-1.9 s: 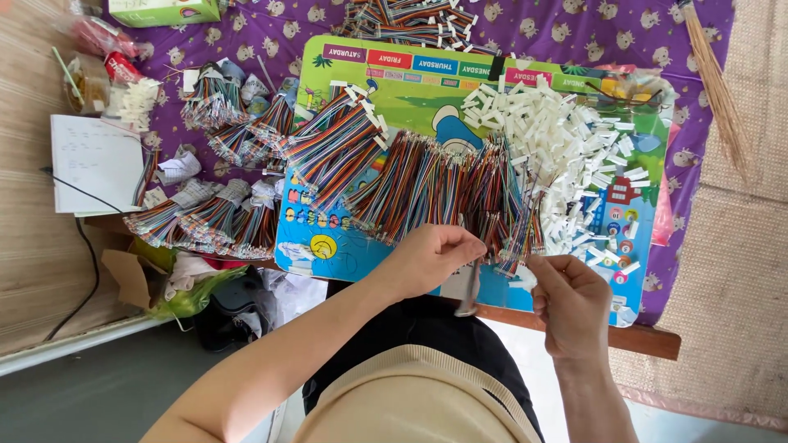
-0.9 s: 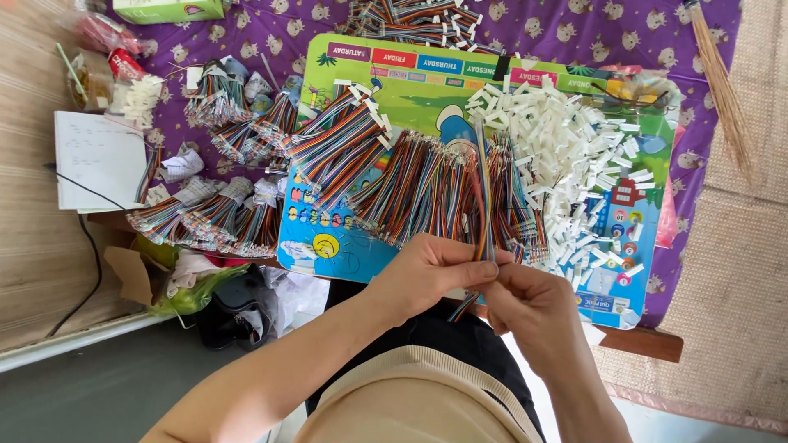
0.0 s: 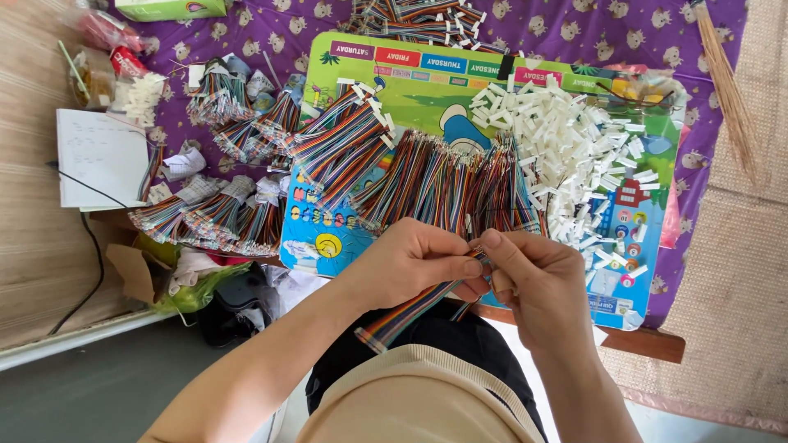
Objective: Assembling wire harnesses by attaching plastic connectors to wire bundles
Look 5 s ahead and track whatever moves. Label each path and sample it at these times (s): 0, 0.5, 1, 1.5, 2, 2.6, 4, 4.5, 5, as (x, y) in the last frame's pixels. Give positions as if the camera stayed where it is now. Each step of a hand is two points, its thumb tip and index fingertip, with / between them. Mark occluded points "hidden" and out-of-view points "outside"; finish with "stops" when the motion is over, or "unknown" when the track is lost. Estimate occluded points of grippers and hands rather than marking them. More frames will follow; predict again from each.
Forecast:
multicolored ribbon wire: (416, 304) (417, 305) (408, 283) (412, 275) (416, 274) (416, 286) (387, 290) (396, 285) (398, 285)
white plastic connector: hidden hidden (487, 249) (472, 256) (469, 264) (464, 270) (465, 289) (463, 287) (458, 283)
handful of white connectors: hidden (511, 298) (506, 279) (506, 284) (509, 285) (505, 285) (513, 303) (511, 296) (502, 292)
left hand: (483, 269)/(488, 280) (471, 264)/(479, 271) (458, 249)/(465, 258) (460, 272)/(458, 292) (458, 272)/(464, 284) (459, 287)/(467, 297) (449, 293)/(434, 310) (449, 294)/(427, 304) (449, 289)/(431, 305)
right hand: (489, 234)/(478, 246) (489, 241)/(474, 256) (514, 250)/(476, 227) (477, 269)/(471, 260) (474, 277)/(471, 260) (467, 287)/(460, 271) (475, 295)/(460, 275) (471, 292)/(464, 276) (460, 289)/(459, 278)

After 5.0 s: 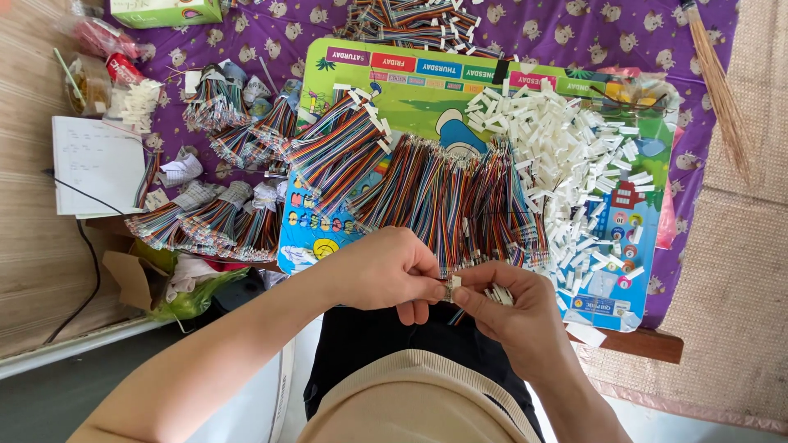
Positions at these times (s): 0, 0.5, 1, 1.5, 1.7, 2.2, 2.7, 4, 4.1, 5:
multicolored ribbon wire: (394, 290) (382, 298) (380, 304) (392, 279) (385, 277) (375, 271) (373, 271) (386, 284) (388, 293) (384, 290)
white plastic connector: (454, 287) (460, 293) (461, 303) (459, 280) (458, 280) (457, 282) (455, 282) (453, 287) (457, 289) (449, 295)
left hand: (445, 294)/(427, 310) (444, 290)/(428, 310) (442, 294)/(424, 307) (451, 278)/(422, 298) (453, 278)/(438, 299) (448, 275)/(429, 282) (441, 272)/(421, 287) (435, 252)/(406, 276) (429, 270)/(411, 290) (432, 282)/(393, 295)
right hand: (457, 293)/(455, 282) (466, 298)/(457, 280) (470, 308)/(459, 293) (459, 286)/(461, 277) (459, 286)/(459, 280) (458, 288)/(459, 280) (453, 289)/(456, 281) (454, 291)/(457, 285) (460, 294)/(457, 283) (449, 301)/(449, 291)

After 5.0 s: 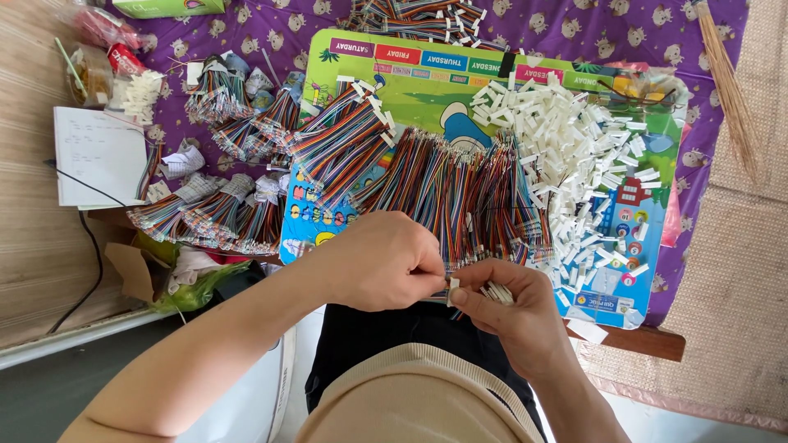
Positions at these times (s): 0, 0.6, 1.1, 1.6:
multicolored ribbon wire: (388, 283) (381, 262) (381, 264) (360, 199)
white plastic connector: (453, 289) (459, 275) (456, 273) (419, 176)
left hand: (437, 276)/(398, 288) (442, 280)/(413, 283) (438, 280)/(418, 285) (406, 194)/(395, 206)
right hand: (453, 295)/(453, 285) (458, 282)/(462, 275) (459, 278)/(459, 269) (524, 242)/(510, 256)

